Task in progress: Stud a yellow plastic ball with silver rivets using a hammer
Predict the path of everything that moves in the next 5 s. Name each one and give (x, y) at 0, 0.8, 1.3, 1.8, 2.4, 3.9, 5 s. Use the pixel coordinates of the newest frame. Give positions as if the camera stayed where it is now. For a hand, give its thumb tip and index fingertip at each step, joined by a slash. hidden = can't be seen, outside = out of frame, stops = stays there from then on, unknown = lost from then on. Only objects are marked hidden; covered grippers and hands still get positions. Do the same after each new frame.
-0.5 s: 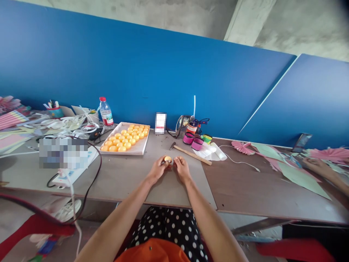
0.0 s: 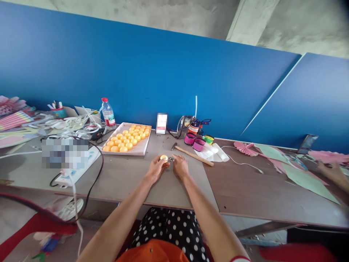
right hand: (176, 161)/(172, 156) (177, 158)/(176, 159) (171, 162)/(171, 162) (171, 163)/(170, 165) (171, 163)/(170, 164) (173, 160)/(170, 160) (179, 160)/(175, 158)

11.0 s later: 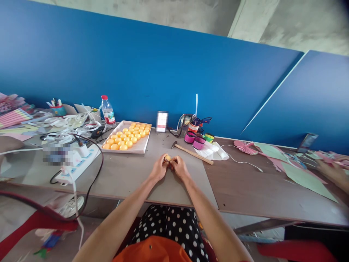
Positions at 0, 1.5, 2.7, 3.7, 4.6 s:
yellow plastic ball: (167, 158) (160, 155) (166, 156) stops
left hand: (167, 163)/(169, 155) (162, 155)/(161, 154) (167, 158)/(166, 153) stops
right hand: (172, 161)/(172, 162) (175, 158)/(173, 158) (170, 160)/(169, 161) (170, 161)/(170, 161) (175, 160)/(174, 153)

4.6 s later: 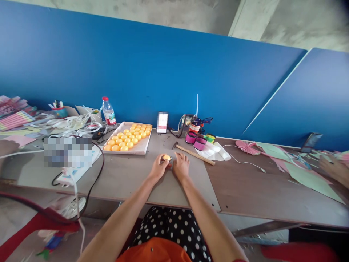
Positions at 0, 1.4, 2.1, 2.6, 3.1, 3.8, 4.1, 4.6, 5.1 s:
right hand: (177, 161)/(176, 154) (175, 157)/(172, 158) (171, 159)/(170, 159) (170, 160)/(168, 161) (170, 160)/(169, 161) (171, 160)/(172, 161) (173, 159)/(173, 159) (170, 164)/(169, 166) (168, 172)/(165, 174)

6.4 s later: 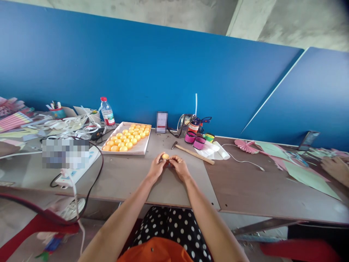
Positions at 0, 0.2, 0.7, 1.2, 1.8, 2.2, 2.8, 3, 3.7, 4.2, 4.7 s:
right hand: (171, 160)/(169, 160) (170, 160)/(169, 160) (170, 161)/(169, 161) (170, 161)/(171, 161) (174, 160)/(172, 157) (176, 158)/(174, 158) (172, 158)/(171, 157) (171, 159)/(170, 159) (170, 161)/(169, 161) (170, 161)/(171, 161) (176, 158)/(175, 154)

